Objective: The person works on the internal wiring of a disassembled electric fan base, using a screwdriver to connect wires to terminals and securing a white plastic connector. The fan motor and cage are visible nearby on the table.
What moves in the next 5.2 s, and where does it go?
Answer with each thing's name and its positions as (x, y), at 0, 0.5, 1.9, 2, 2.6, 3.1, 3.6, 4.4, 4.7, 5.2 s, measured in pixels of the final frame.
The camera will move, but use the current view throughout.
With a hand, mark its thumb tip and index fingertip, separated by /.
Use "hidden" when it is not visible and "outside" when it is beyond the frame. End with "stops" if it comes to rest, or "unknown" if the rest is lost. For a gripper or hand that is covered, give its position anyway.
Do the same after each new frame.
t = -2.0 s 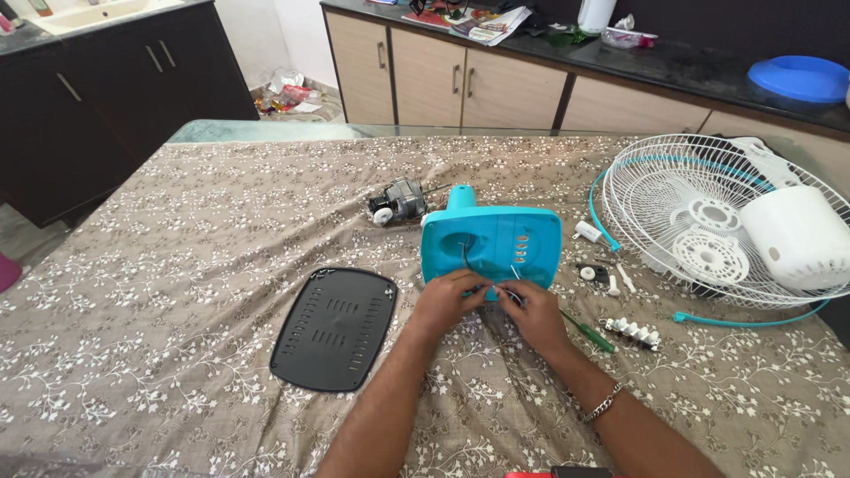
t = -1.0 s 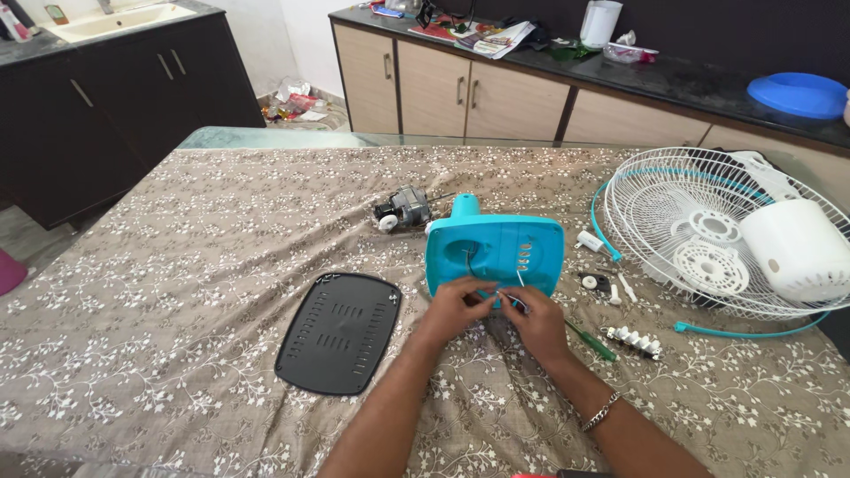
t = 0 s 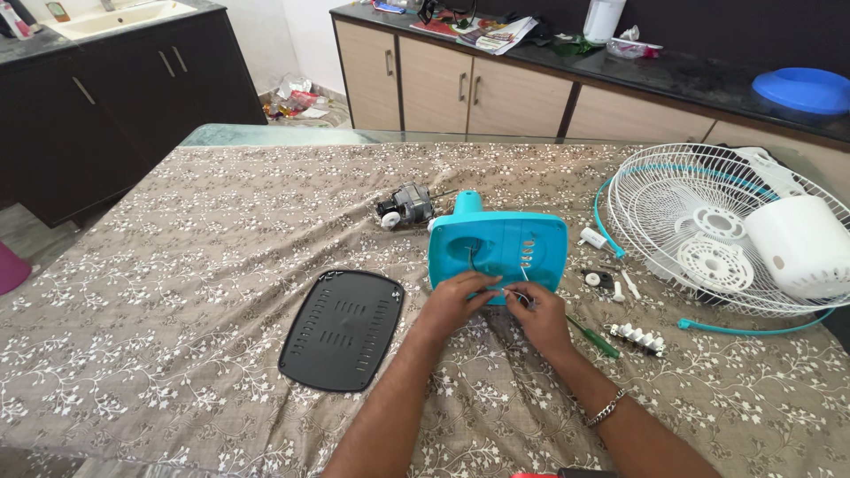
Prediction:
white capacitor with wire leads: (523, 296) (517, 295) (522, 296) (518, 298) (534, 328) (514, 300) (532, 332) (535, 332) (517, 299) (521, 296)
left hand: (495, 296)/(498, 279) (494, 290)/(492, 296) (489, 296)/(489, 291) (487, 294)/(490, 290) (492, 301)/(495, 289) (493, 295)/(493, 294) (489, 298)/(491, 292) stops

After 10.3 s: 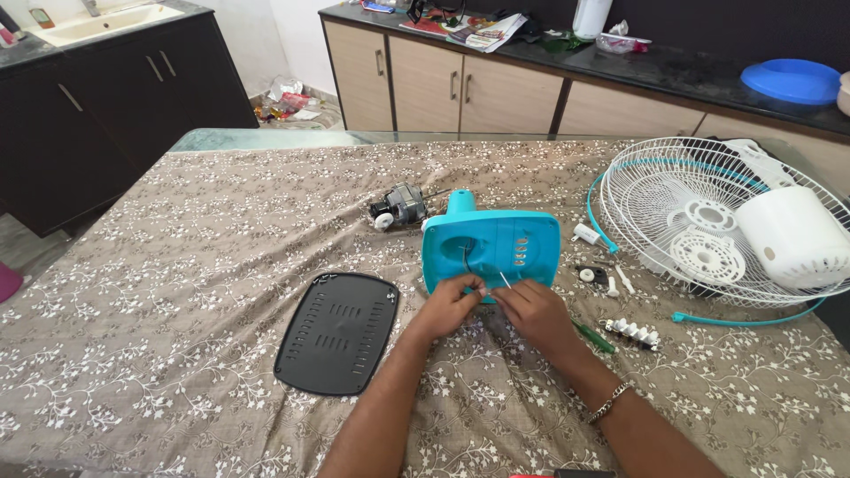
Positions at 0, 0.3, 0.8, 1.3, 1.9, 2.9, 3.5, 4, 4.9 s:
white capacitor with wire leads: (506, 285) (511, 292) (517, 296) (516, 295) (530, 331) (534, 331) (518, 295) (526, 340) (530, 338)
left hand: (484, 293)/(483, 296) (473, 280)/(474, 266) (483, 289)/(484, 275) (485, 292)/(484, 289) (486, 296)/(487, 282) (491, 301)/(491, 286) (487, 294)/(486, 284) (481, 298)/(482, 293) (483, 297)/(483, 293)
right hand: (499, 305)/(499, 293) (505, 291)/(505, 277) (502, 293)/(494, 290) (501, 295)/(497, 291) (505, 290)/(495, 292) (505, 294)/(500, 294) (502, 293)/(499, 293) (499, 296)/(493, 299) (502, 297)/(495, 300)

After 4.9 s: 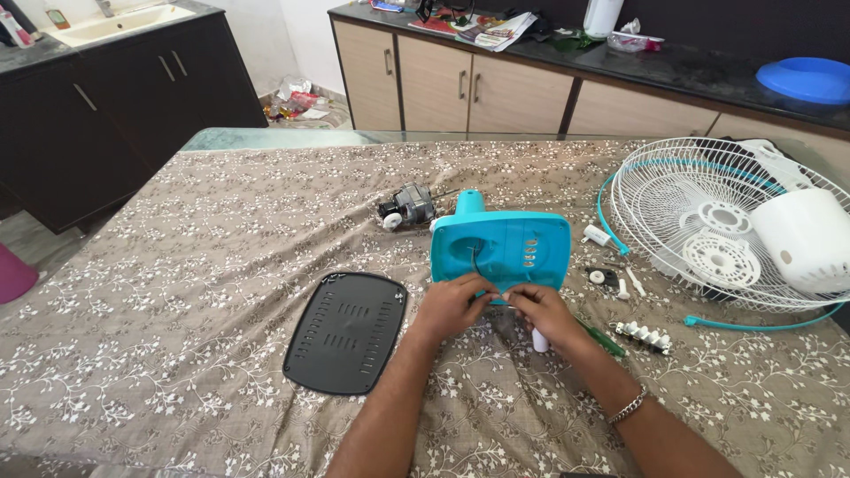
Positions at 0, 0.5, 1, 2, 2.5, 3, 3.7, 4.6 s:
white capacitor with wire leads: (539, 339) (523, 300) (523, 300) (541, 326) (542, 321) (537, 318) stops
left hand: (492, 297)/(492, 293) (490, 293)/(489, 292) (492, 292)/(485, 295) (480, 275)/(476, 273) (440, 253)/(417, 238) (434, 253)/(420, 245) (511, 299)/(502, 274) (477, 280)/(476, 259)
right hand: (511, 297)/(503, 300) (505, 301)/(502, 297) (505, 299)/(500, 296) (524, 280)/(519, 281) (530, 276)/(523, 277) (529, 279)/(519, 277) (525, 282)/(520, 278) (522, 286)/(514, 279)

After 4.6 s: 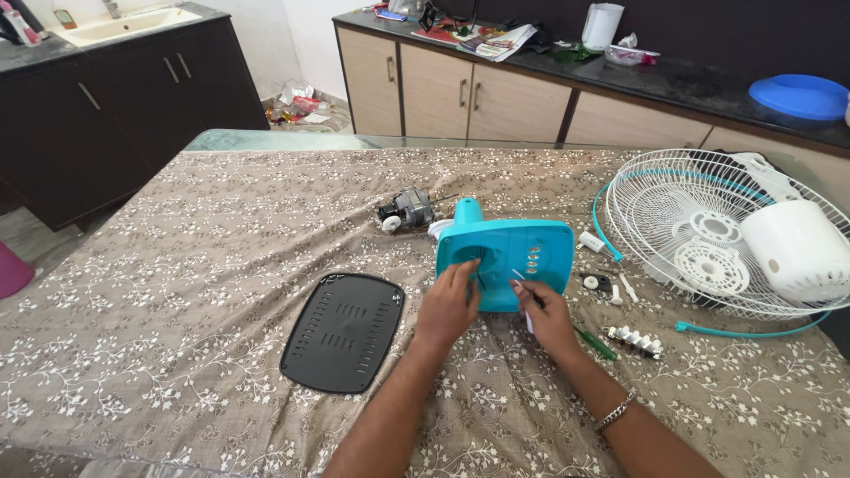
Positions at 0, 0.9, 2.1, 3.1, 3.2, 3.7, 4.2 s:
white capacitor with wire leads: (529, 321) (526, 325) (494, 280) (493, 267) (491, 265) (492, 272) (495, 277)
left hand: (474, 284)/(474, 263) (481, 268)/(479, 262) (464, 276)/(462, 256) (469, 277)/(465, 277) (470, 275)/(470, 275) (456, 278)/(458, 269) (461, 280)/(471, 270)
right hand: (518, 291)/(510, 284) (509, 291)/(507, 284) (478, 277)/(478, 268) stops

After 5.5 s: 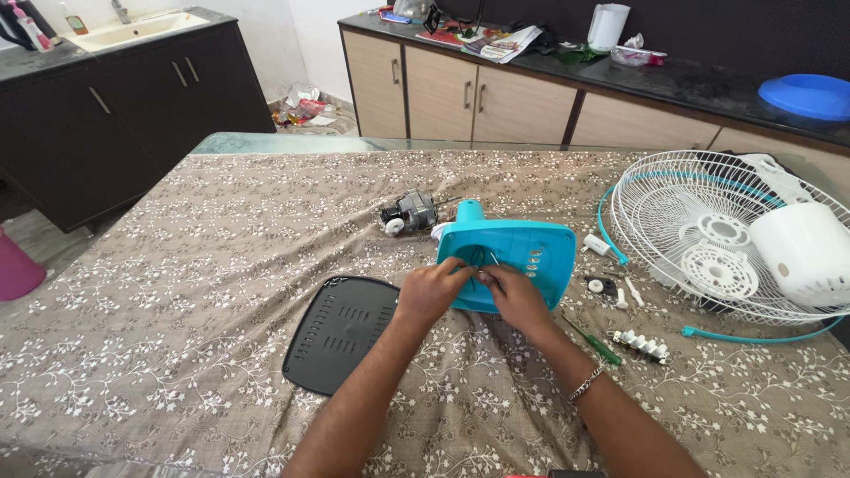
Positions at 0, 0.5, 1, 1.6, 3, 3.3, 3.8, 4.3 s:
left hand: (462, 278)/(471, 268) (469, 273)/(467, 275) (466, 280)/(467, 266) (470, 273)/(469, 272) (477, 282)/(474, 283) (462, 271)/(459, 264) (473, 262)/(475, 249) (474, 262)/(473, 256)
right hand: (484, 277)/(481, 271) (489, 283)/(479, 270) (485, 276)/(481, 271) (488, 284)/(480, 269) (489, 283)/(482, 272) (486, 277)/(484, 261) (497, 276)/(499, 269) (489, 270)/(487, 261)

